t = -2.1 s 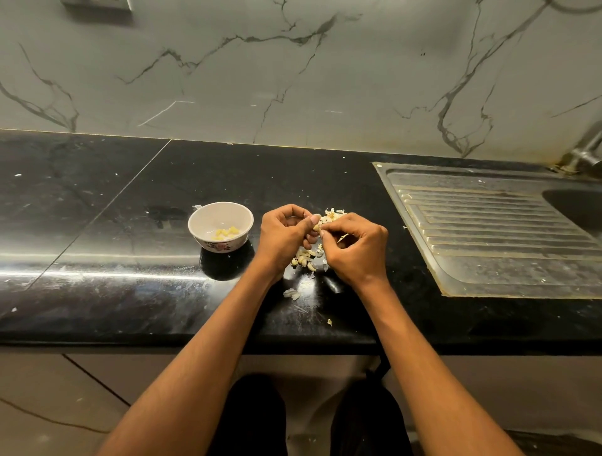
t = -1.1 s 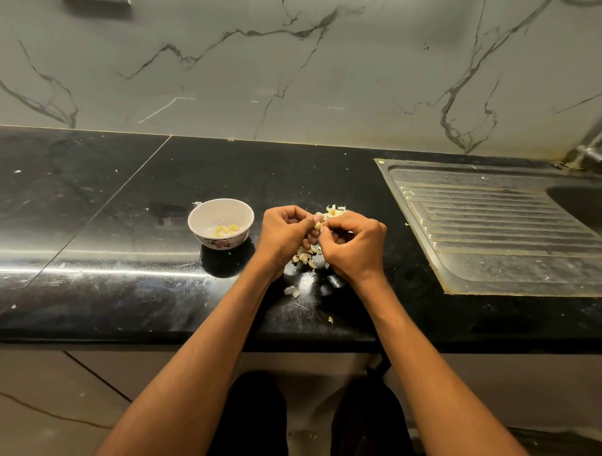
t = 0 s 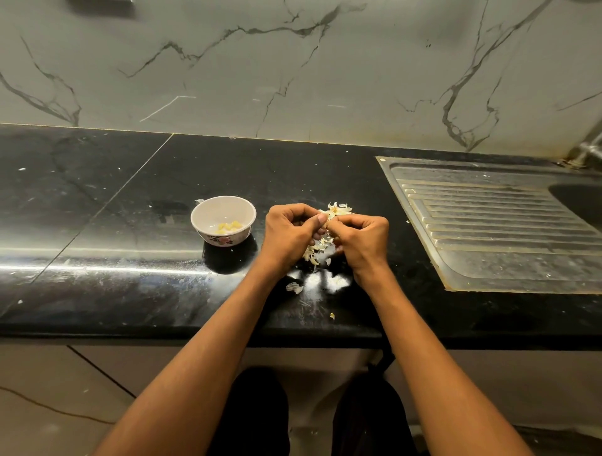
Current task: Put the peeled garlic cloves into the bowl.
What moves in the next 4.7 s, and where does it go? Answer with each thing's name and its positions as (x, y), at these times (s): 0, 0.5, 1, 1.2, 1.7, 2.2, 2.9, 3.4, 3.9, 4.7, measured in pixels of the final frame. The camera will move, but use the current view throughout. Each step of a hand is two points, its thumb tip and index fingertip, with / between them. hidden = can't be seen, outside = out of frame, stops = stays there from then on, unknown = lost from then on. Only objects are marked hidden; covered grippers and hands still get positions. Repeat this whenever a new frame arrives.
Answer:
right hand: (325, 221)/(326, 229) (323, 224)/(321, 222) (325, 226)/(321, 226) (326, 224)/(322, 223) (328, 225)/(328, 230) (326, 223)/(327, 226) (328, 225)/(326, 229) (331, 222)/(328, 227) (330, 224)/(326, 228) (334, 230)/(337, 221)

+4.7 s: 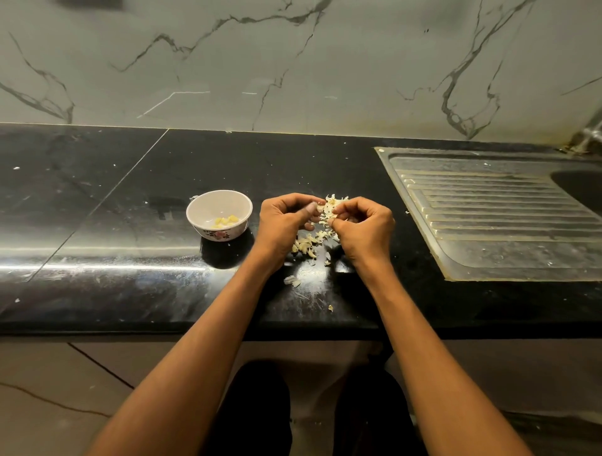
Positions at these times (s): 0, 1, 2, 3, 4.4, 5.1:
right hand: (332, 222)/(334, 213) (316, 211)/(325, 214) (316, 209)/(322, 213) (321, 208)/(322, 201) (326, 214)/(322, 212) (324, 215)/(321, 213)

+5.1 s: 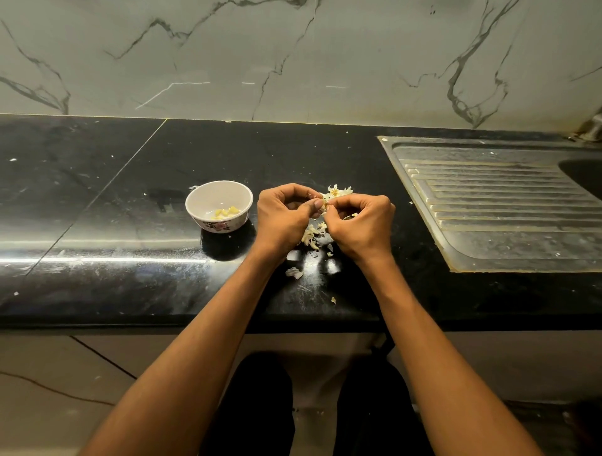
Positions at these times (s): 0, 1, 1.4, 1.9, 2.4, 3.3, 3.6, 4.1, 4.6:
left hand: (320, 204)/(318, 201) (317, 199)/(318, 196) (325, 204)/(329, 203) (317, 198)/(317, 204) (312, 192)/(313, 197) (325, 213)/(317, 202) (326, 218)/(317, 203) stops
right hand: (326, 206)/(323, 204) (323, 204)/(324, 197) (331, 205)/(328, 209) (328, 209)/(323, 217) (335, 195)/(334, 215) (334, 190)/(333, 195) (339, 208)/(333, 194) (338, 197)/(335, 206) (336, 210)/(332, 193)

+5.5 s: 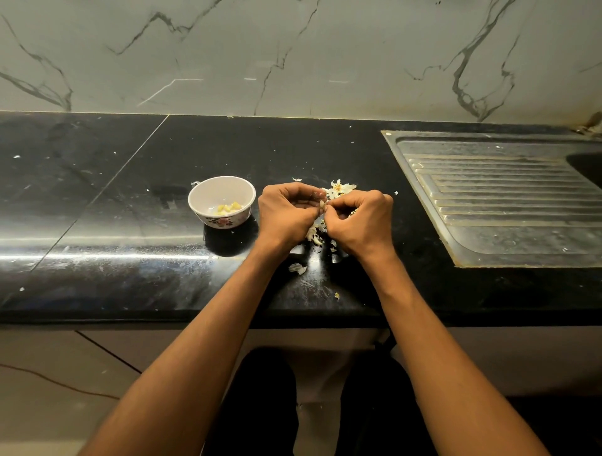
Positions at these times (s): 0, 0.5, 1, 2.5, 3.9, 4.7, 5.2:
small garlic clove: (323, 204) (325, 205) (329, 197) (328, 195) (331, 196) (326, 193) (326, 192)
left hand: (322, 210)/(322, 195) (321, 212)/(325, 200) (326, 208)/(324, 194) (323, 203)/(320, 192) (327, 203)/(322, 195) (317, 189)/(322, 192) (319, 191)/(321, 191)
right hand: (328, 207)/(326, 211) (331, 209)/(330, 216) (329, 199)/(328, 200) (332, 197)/(332, 200) (331, 196)/(331, 200) (327, 196)/(329, 205) (339, 191)/(336, 201)

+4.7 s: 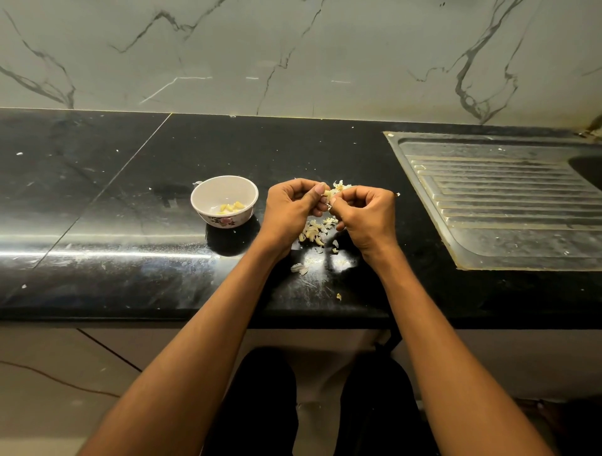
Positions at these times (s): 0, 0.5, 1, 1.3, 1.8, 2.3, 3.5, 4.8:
left hand: (320, 190)/(325, 193) (322, 192)/(323, 192) (322, 195)/(323, 191) (321, 195)/(323, 191) (327, 203)/(326, 197) (328, 201)/(328, 201) (325, 204)/(327, 201) (322, 195)/(322, 190)
right hand: (329, 197)/(332, 206) (341, 192)/(339, 201) (335, 200)/(334, 193) (332, 199)/(333, 195) (331, 202)/(331, 203) (328, 201)/(334, 208) (331, 201)/(336, 207) (351, 210)/(354, 212)

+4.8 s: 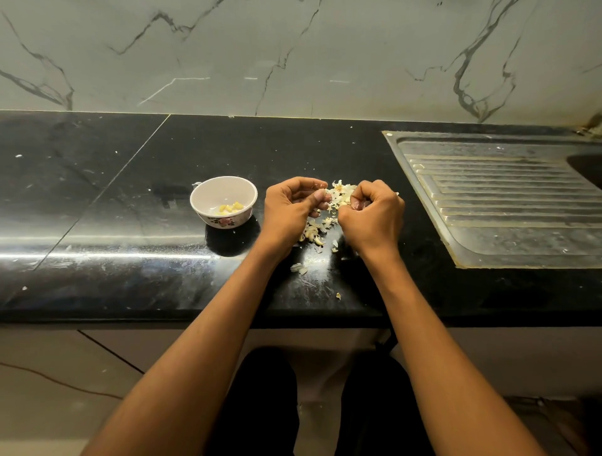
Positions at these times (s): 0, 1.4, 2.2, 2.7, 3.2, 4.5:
left hand: (321, 195)/(321, 189) (327, 205)/(324, 197) (330, 206)/(329, 196) (321, 191)/(327, 192) stops
right hand: (350, 209)/(353, 211) (332, 199)/(331, 198) (339, 198)/(334, 200) (335, 198)/(332, 202) (347, 205)/(351, 214) (337, 191)/(335, 185)

